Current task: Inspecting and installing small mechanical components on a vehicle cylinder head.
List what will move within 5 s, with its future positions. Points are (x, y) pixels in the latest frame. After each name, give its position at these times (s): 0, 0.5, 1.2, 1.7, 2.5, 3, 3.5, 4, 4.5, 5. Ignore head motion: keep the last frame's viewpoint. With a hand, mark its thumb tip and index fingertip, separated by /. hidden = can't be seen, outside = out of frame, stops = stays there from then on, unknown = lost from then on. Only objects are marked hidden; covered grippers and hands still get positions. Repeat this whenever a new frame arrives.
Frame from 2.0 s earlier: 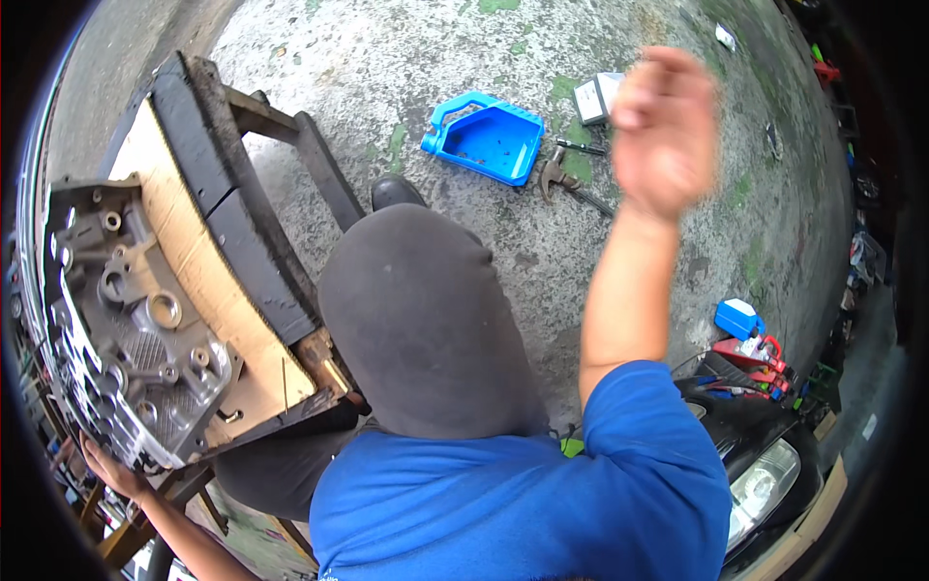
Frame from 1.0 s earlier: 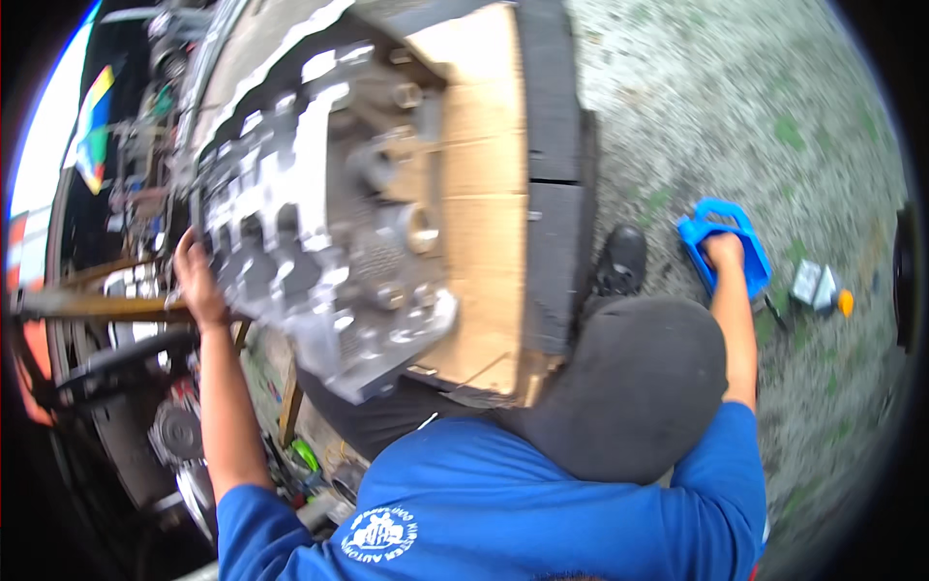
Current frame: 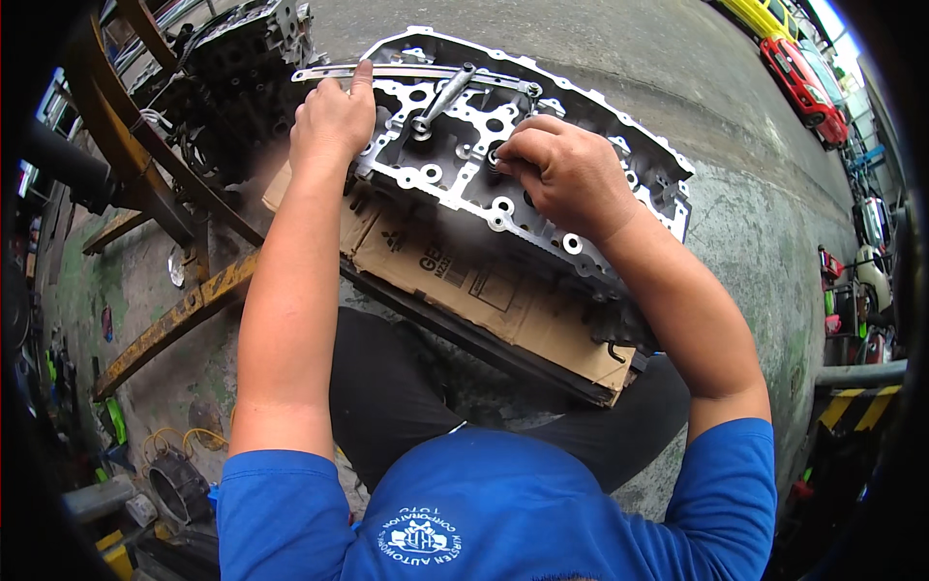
left hand: (367, 64)/(336, 91) (368, 63)/(342, 92) (300, 64)/(281, 76) (269, 64)/(268, 85) (296, 97)/(296, 100) (319, 86)/(292, 104) (333, 84)/(302, 100) (326, 74)/(296, 82) (317, 84)/(284, 90) (377, 97)/(338, 107)
right hand: (508, 166)/(511, 163) (597, 182)/(595, 148) (720, 373)/(716, 371) (636, 394)/(636, 392) (619, 383)/(616, 380) (630, 382)/(629, 378) (689, 377)/(691, 371) (737, 379)/(744, 366) (724, 369)/(726, 354) (697, 246)/(695, 220)

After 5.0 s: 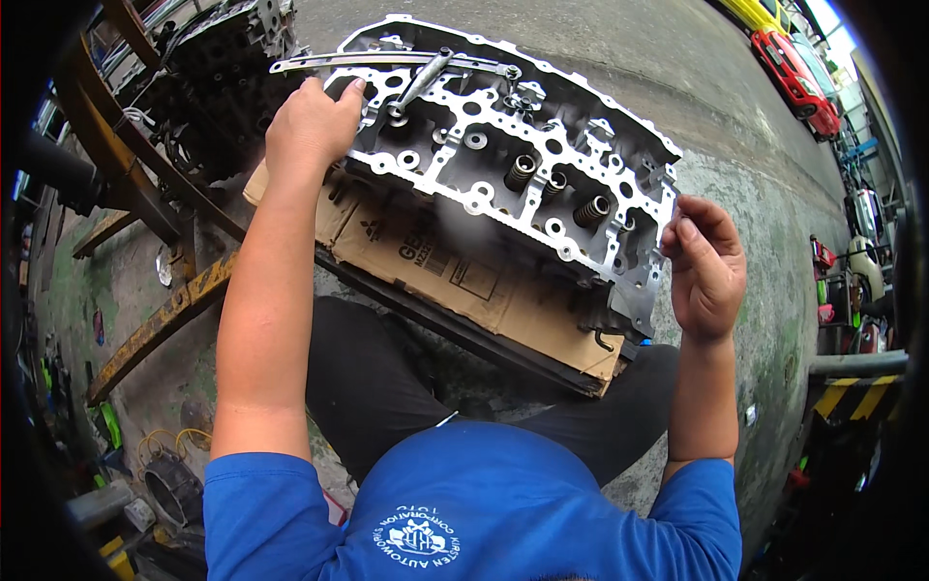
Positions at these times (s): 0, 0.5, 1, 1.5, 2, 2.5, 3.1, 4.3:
metal valve spring compressor lever: (399, 58) (399, 58) (399, 58) (399, 58) (399, 58) (399, 58) (411, 69) (420, 45)
left hand: (358, 84)/(319, 96) (365, 84)/(327, 92) (366, 82)/(329, 94) (363, 74)/(330, 93) (338, 57)/(331, 88) (337, 68)/(307, 84) (326, 82)/(321, 67) (304, 68)/(277, 53)
right hand: (687, 228)/(684, 202) (504, 136)/(505, 135) (516, 131)/(501, 129) (508, 131)/(502, 130) (509, 136)/(507, 131) (600, 65)/(603, 64) (517, 98)/(526, 100) (480, 112)/(480, 87)

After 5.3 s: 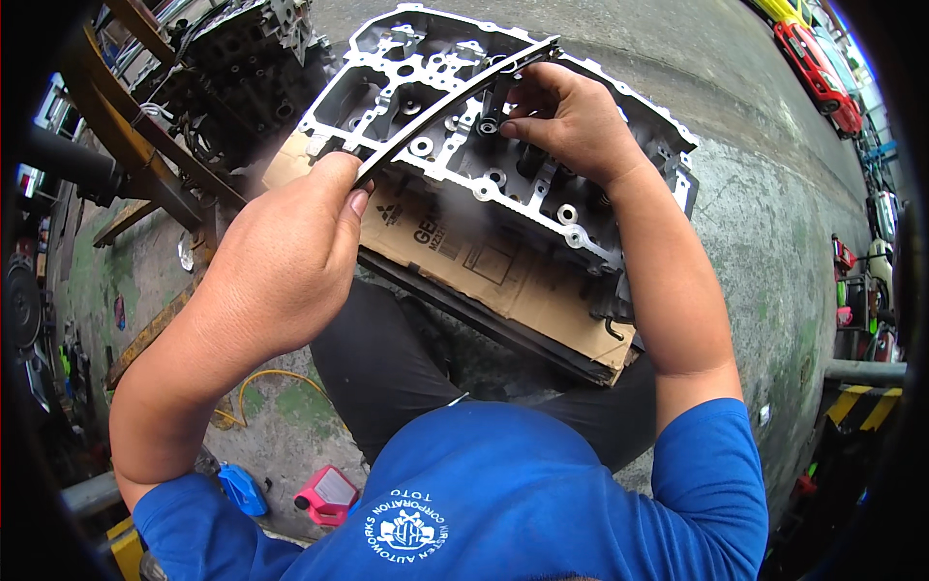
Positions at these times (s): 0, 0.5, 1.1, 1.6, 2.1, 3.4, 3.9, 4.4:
metal valve spring compressor lever: (443, 103) (449, 98) (452, 97) (455, 93) (459, 97) (462, 113) (461, 111) (407, 107)
left hand: (350, 199)/(350, 191) (349, 193)/(336, 194) (350, 188)/(347, 181) (351, 181)/(343, 178) (365, 183)/(351, 181) (377, 204)/(360, 202) (375, 206)/(363, 198) (342, 184)/(343, 173)
right hand: (504, 120)/(510, 96) (532, 175)/(516, 157) (501, 173)/(498, 135) (493, 163)/(498, 137) (490, 163)/(501, 141) (492, 159)/(502, 143) (626, 121)/(593, 126) (611, 382)/(615, 367)

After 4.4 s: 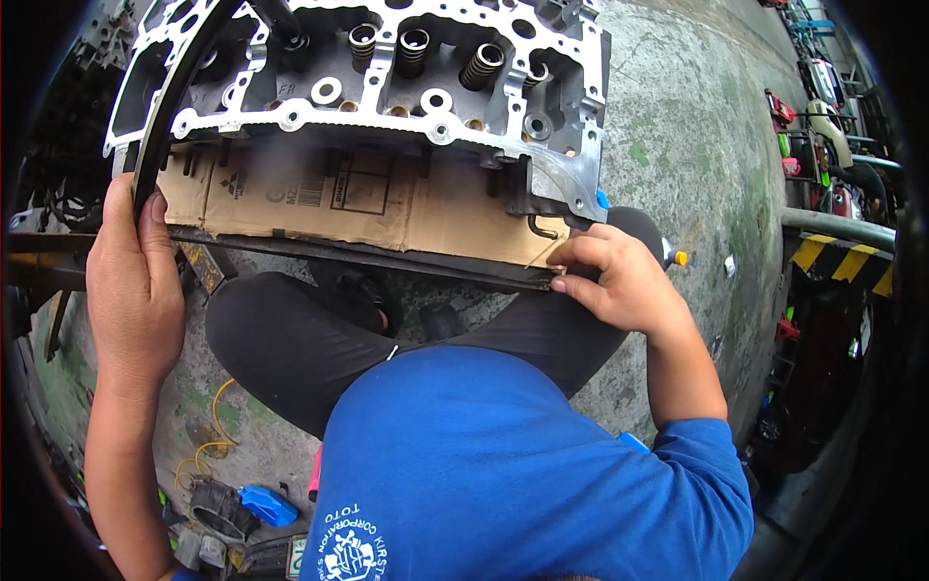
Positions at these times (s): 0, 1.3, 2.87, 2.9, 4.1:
metal valve spring compressor lever: (180, 73) (254, 33) (254, 39) stops
thin metal pick: (552, 269) (326, 20) (312, 37) stops
left hand: (152, 201)/(154, 184) (197, 201)/(184, 144) (203, 195)/(192, 143) stops
right hand: (558, 290)/(558, 271) (361, 4)/outside (340, 41)/(335, 29) (341, 40)/(335, 29) (342, 44)/(328, 33)

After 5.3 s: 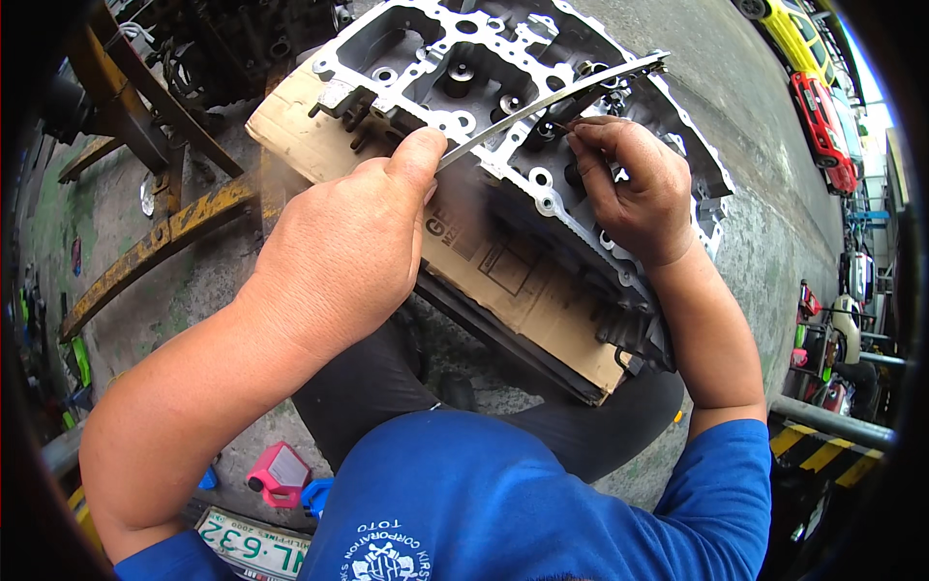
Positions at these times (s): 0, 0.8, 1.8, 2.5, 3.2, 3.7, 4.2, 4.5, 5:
left hand: (411, 191)/(430, 138) (413, 194)/(432, 137) (415, 194)/(427, 149) (418, 200)/(427, 157) (415, 195)/(425, 152) (415, 194)/(425, 151) (413, 195)/(427, 151) (413, 196)/(427, 152) (414, 202)/(428, 159)

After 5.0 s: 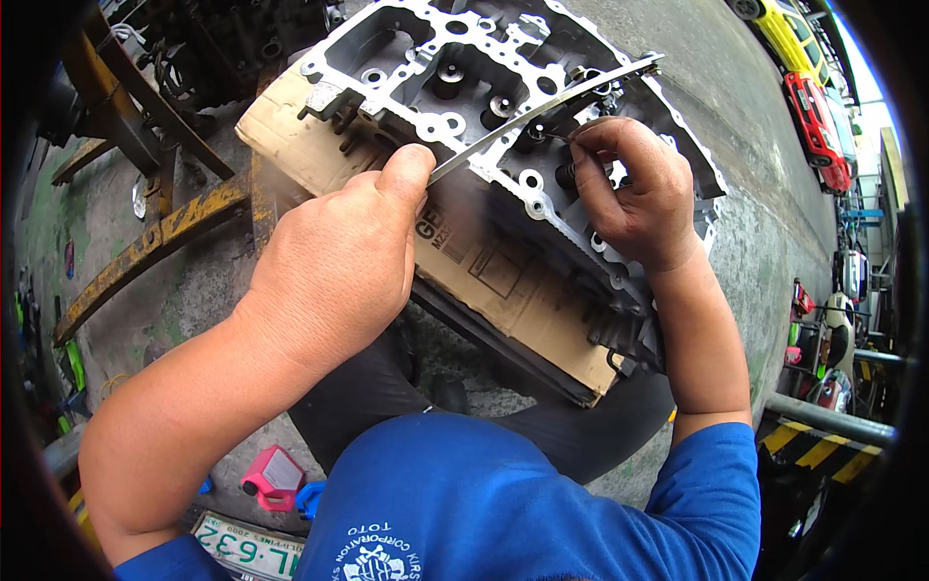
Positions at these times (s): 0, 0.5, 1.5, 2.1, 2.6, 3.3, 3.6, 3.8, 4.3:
metal valve spring compressor lever: (534, 112) (537, 120) (536, 120) (533, 118) (530, 112) (526, 104) (510, 81) (504, 64) (440, 20)
thin metal pick: (560, 138) (553, 139) (549, 141) (547, 141) (549, 141) (636, 154) (684, 362) (582, 382) hidden
right hand: (586, 158)/(587, 150) (580, 160)/(582, 150) (573, 161)/(576, 153) (572, 162)/(576, 154) (574, 164)/(576, 154) (664, 169)/(663, 161) (723, 357)/(737, 347) (593, 389)/(596, 385) (528, 334)/(537, 310)

